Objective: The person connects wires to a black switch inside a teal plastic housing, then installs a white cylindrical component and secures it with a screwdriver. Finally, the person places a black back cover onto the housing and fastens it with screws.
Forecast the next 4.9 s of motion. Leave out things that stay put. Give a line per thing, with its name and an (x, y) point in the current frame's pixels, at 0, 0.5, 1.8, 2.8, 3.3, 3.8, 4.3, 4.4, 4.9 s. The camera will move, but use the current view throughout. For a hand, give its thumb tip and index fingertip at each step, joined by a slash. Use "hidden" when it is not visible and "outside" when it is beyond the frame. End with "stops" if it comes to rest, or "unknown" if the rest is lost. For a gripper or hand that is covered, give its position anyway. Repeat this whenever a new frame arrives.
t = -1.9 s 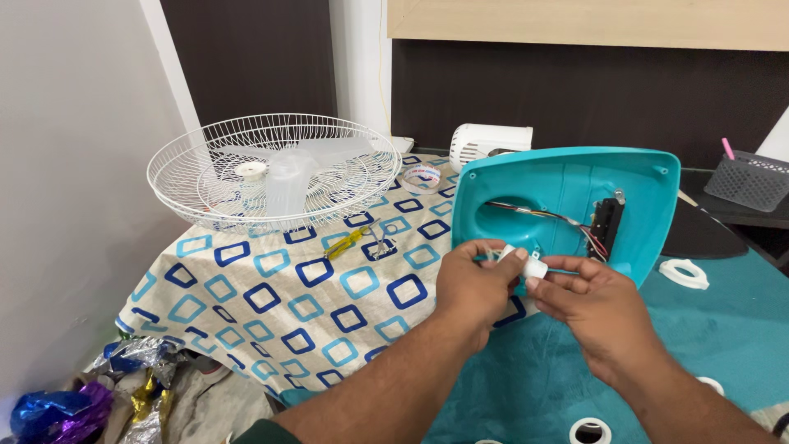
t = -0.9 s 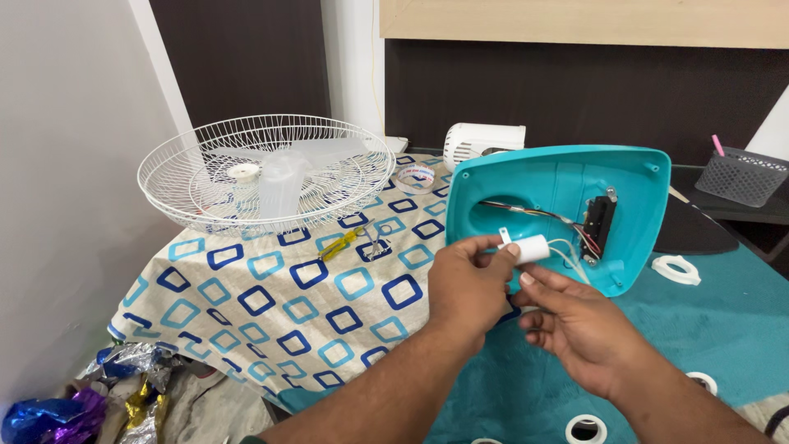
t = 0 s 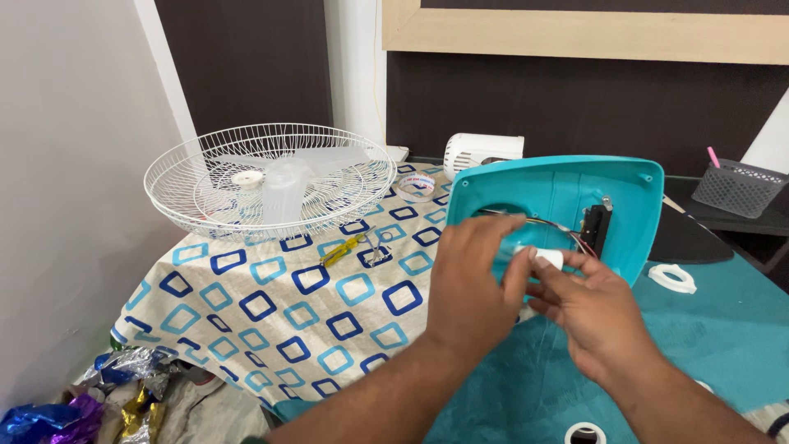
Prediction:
white cylindrical capacitor: (546, 259) (505, 268) (288, 283) (298, 289) (338, 279) (499, 265) (519, 245) (520, 244) (507, 246)
small metal screw: hidden hidden hidden (376, 261) (392, 323) hidden hidden hidden hidden
left hand: (528, 252)/(517, 217) (504, 270)/(493, 260) (287, 281)/(285, 280) (295, 288)/(293, 287) (330, 277)/(332, 269) (496, 264)/(483, 259) (512, 245)/(503, 241) (510, 246)/(502, 241) (495, 249)/(505, 257)
right hand: (541, 262)/(536, 257) (524, 273)/(509, 275) (395, 265)/(390, 249) (382, 267)/(384, 261) (395, 330)/(396, 324) (541, 320)/(530, 309) (569, 301)/(561, 296) (563, 292)/(557, 287) (537, 268)/(530, 266)

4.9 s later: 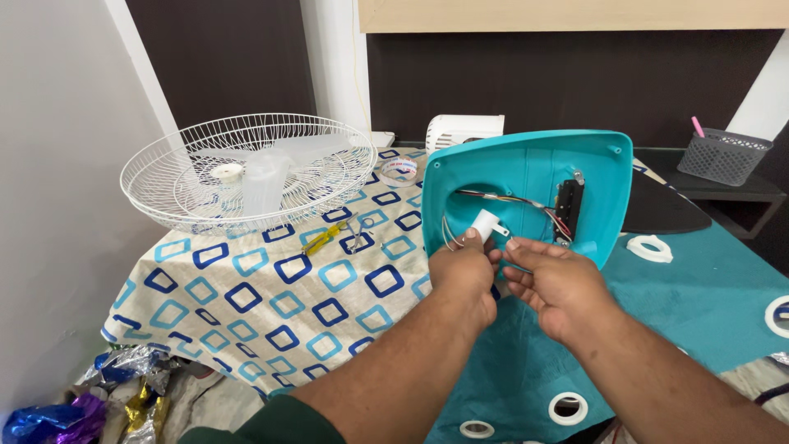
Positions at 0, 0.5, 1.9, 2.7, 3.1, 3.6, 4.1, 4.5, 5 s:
white cylindrical capacitor: (485, 226) (485, 229) (481, 235) (482, 231) (494, 228) (499, 209) (489, 220) (479, 207) (481, 198)
left hand: (472, 230)/(483, 237) (476, 233)/(486, 239) (482, 247)/(487, 265) (478, 247)/(468, 252) (484, 235)/(467, 233) (486, 219)/(475, 216) (485, 232)/(469, 230) (474, 225)/(463, 225) (477, 213)/(475, 215)
right hand: (513, 246)/(507, 245) (507, 242)/(502, 245) (507, 237)/(502, 245) (511, 238)/(504, 244) (516, 242)/(512, 248) (520, 223)/(518, 229) (514, 224)/(513, 228) (514, 209)/(513, 210) (510, 200)/(511, 203)

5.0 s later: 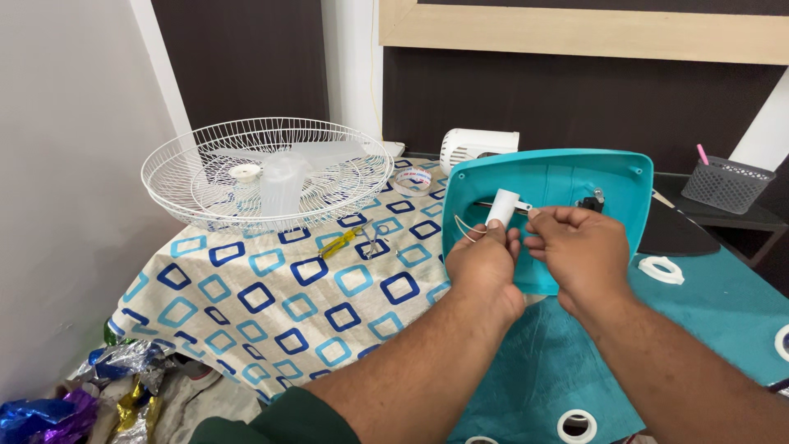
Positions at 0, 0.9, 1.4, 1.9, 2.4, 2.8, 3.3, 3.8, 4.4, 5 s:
white cylindrical capacitor: (502, 208) (503, 208) (502, 207) (504, 211) (506, 215) (506, 214) (506, 217) (506, 217) (513, 229) (512, 230)
yellow-handled screwdriver: (340, 242) (340, 242) (340, 242) (340, 242) (340, 242) (340, 242) (352, 233) (408, 232) (534, 153) (530, 143)
left hand: (497, 222)/(494, 224) (496, 222)/(499, 225) (498, 220)/(497, 226) (498, 224)/(495, 228) (503, 236)/(514, 247) (423, 239)/(416, 241) (333, 254)/(338, 238) (422, 239)/(402, 233) (526, 218)/(511, 161) (523, 212)/(510, 144)
right hand: (533, 212)/(533, 215) (529, 213)/(527, 217) (529, 210)/(540, 201) (523, 209)/(518, 204) (528, 209)/(523, 203) (527, 208)/(523, 202) (530, 212)/(524, 204) stops

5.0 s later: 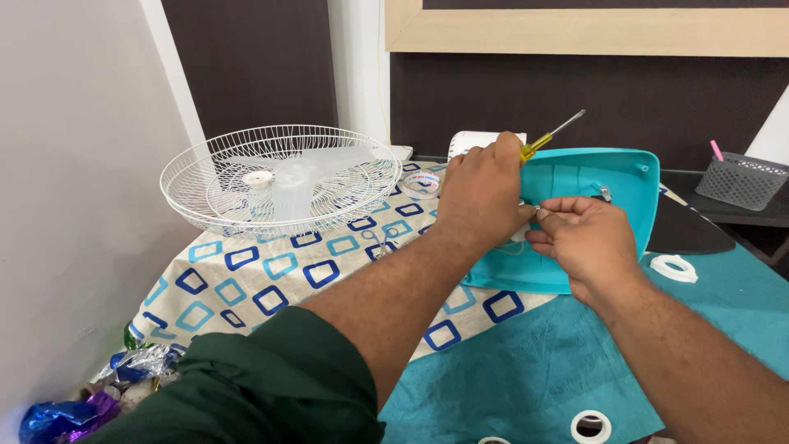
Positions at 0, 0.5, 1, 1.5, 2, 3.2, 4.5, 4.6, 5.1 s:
yellow-handled screwdriver: (536, 146) (536, 147) (538, 147) (536, 146) (591, 216) (559, 248) stops
right hand: (538, 210)/(536, 209) (543, 214)/(547, 211) (545, 177)/(548, 179) (537, 149)/(533, 146) (595, 179)/(585, 185) (562, 242)/(550, 248) (565, 225)/(537, 235) (572, 223)/(549, 238) (568, 223)/(540, 235)

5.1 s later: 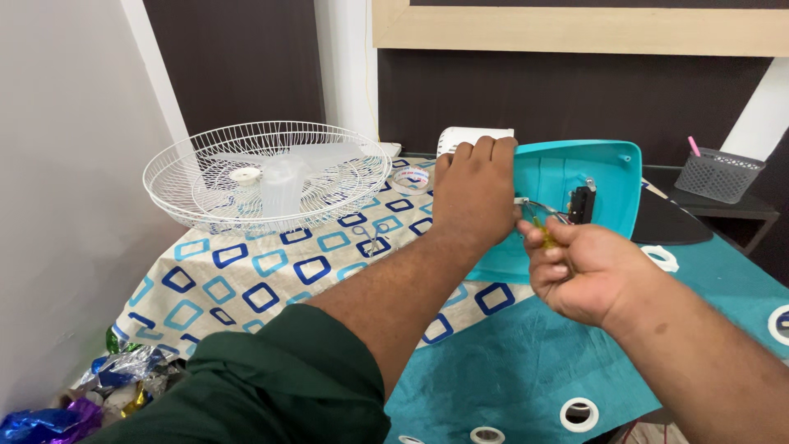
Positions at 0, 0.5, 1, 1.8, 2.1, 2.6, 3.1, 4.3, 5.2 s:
yellow-handled screwdriver: (547, 239) (547, 236) (542, 229) (549, 238) (547, 234) (547, 238) (562, 244) (464, 269) (363, 240)
left hand: (514, 213)/(508, 147) (506, 209)/(509, 146) (507, 207)/(511, 146) (507, 203)/(512, 144) (510, 205)/(510, 145) (514, 204)/(511, 147) (519, 215)/(512, 144) (465, 301)/(452, 281) (374, 241)/(355, 231)
right hand: (555, 214)/(528, 227) (560, 218)/(537, 232) (555, 218)/(526, 227) (546, 211)/(541, 222) (553, 214)/(530, 222) (551, 216)/(534, 223) (568, 223)/(547, 232) (550, 288)/(547, 290) (666, 271)/(670, 279)

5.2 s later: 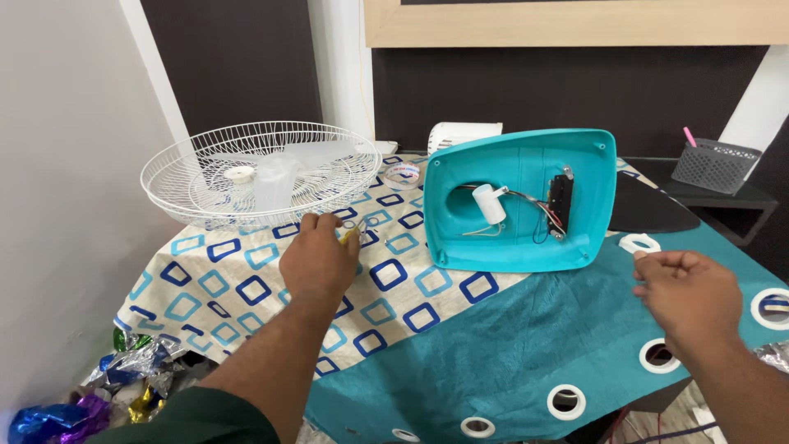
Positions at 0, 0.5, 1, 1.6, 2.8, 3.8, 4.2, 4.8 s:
black vented back cover: (648, 205) (648, 205) (655, 194) (653, 203) (658, 200) (705, 159) (719, 127) (577, 253)
left hand: (358, 235)/(341, 225) (412, 188)/(411, 196) (424, 209)/(420, 214) (425, 211)/(420, 216) (424, 212)/(419, 218) (423, 214)/(418, 220) (407, 203)/(414, 214) (472, 245)/(461, 224)
right hand: (639, 257)/(644, 266) (627, 256)/(665, 230) (591, 235)/(621, 200) (627, 224)/(688, 217) (682, 215)/(743, 212) (738, 227)/(760, 227) (765, 217)/(744, 201) (680, 186)/(668, 184)

